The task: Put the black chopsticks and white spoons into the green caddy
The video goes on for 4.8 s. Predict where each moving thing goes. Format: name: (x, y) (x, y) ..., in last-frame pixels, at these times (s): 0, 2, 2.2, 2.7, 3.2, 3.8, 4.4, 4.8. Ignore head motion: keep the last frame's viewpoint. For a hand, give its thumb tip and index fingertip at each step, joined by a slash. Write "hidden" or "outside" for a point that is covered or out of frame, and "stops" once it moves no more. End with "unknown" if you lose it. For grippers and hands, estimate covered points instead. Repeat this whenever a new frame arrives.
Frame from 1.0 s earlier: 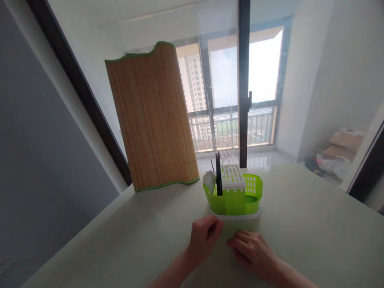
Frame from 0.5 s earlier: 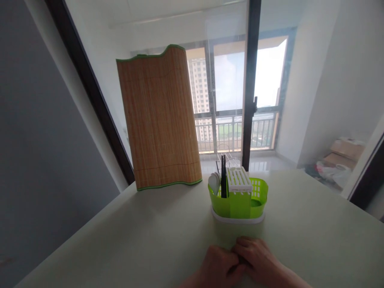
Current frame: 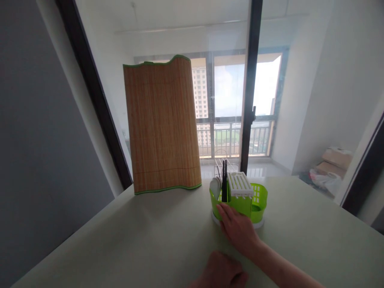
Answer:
green plastic utensil caddy: (239, 205) (291, 183) (291, 183) (291, 183) (291, 183) (295, 184) (289, 188) (270, 214)
right hand: (226, 221)/(218, 208) (263, 233)/(267, 239) (261, 237)/(265, 242) (261, 238)/(264, 241) (261, 240)/(264, 242) (259, 240)/(261, 240) (260, 241)/(263, 243) (261, 249)/(262, 253)

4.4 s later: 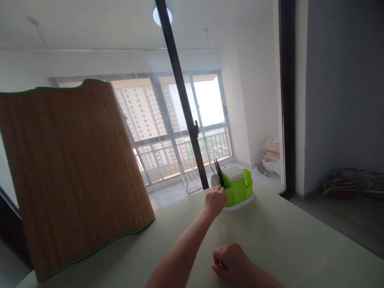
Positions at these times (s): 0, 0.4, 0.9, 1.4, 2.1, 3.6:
green plastic utensil caddy: (235, 192) (217, 232) (196, 265) stops
bunch of white spoons: (215, 181) (215, 181) (215, 181) (168, 241) (162, 243) hidden
left hand: (225, 196)/(224, 192) (193, 246)/(196, 232) outside/(163, 277) (172, 239)/(164, 232) (165, 232)/(155, 234) unknown
right hand: (217, 268)/(219, 268) (215, 280)/(218, 285) outside outside outside outside

